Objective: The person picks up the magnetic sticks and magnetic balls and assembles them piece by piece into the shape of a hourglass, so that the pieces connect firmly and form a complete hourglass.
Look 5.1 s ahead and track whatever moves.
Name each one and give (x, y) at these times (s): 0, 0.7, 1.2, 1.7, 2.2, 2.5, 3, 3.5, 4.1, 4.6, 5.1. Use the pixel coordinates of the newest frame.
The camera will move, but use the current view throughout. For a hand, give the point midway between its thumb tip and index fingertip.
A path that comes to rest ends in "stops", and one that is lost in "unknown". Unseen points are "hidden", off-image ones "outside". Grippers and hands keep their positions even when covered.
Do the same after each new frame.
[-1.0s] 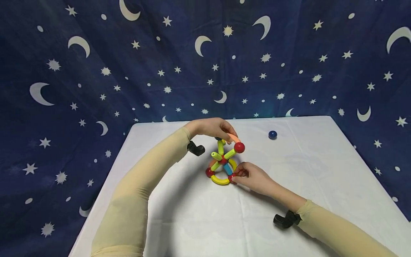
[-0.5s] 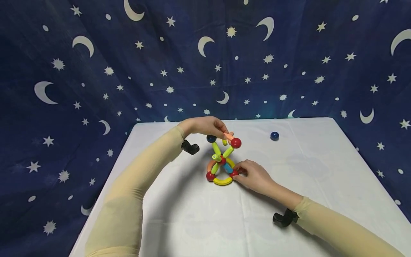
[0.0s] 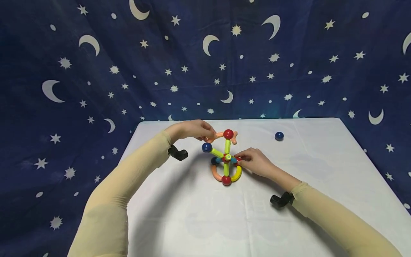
peach curved magnetic stick: (215, 136) (206, 147) (205, 146) (206, 146) (208, 145) stops
blue magnetic ball: (279, 136) (279, 136) (279, 136) (279, 136) (276, 137) (257, 135) (239, 146) (233, 142) stops
left hand: (216, 138) (208, 148) (208, 148) (208, 147) (210, 146) stops
right hand: (239, 161) (229, 154) (263, 133) (283, 134) (279, 136) (260, 136) (241, 146) (234, 141) (244, 133) (242, 136) (237, 137)

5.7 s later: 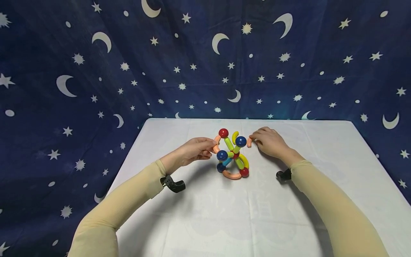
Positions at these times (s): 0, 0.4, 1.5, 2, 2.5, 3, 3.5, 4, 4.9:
peach curved magnetic stick: (249, 141) (258, 147) (257, 150) (255, 135) (239, 130) (237, 131) (240, 131) stops
right hand: (255, 140) (265, 148) (261, 151) (257, 136) (242, 131) stops

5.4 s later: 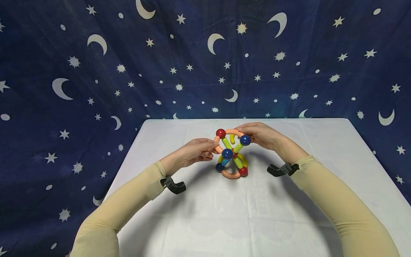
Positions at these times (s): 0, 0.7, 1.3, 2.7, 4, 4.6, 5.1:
magnetic stick and ball structure: (233, 154) (234, 154) (233, 154) (222, 149) stops
blue magnetic ball: (245, 140) (245, 140) (245, 140) (225, 127) stops
peach curved magnetic stick: (236, 132) (236, 132) (235, 132) (211, 132) stops
yellow curved magnetic stick: (232, 138) (232, 138) (232, 138) (232, 138) (245, 145) (243, 131) (239, 131)
left hand: (219, 146) (218, 139) (221, 132) (210, 146) stops
right hand: (238, 131) (239, 131) (249, 152) (239, 141) (250, 145) (245, 130) (240, 131)

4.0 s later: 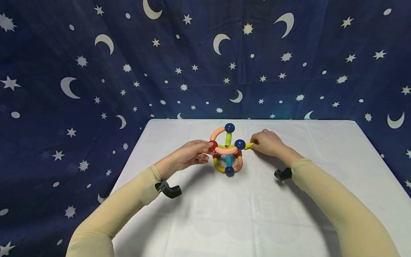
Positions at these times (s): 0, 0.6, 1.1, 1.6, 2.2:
yellow curved magnetic stick: (250, 146) (248, 132) (244, 132) (243, 132) (241, 133)
right hand: (254, 146) (249, 131) (245, 132) stops

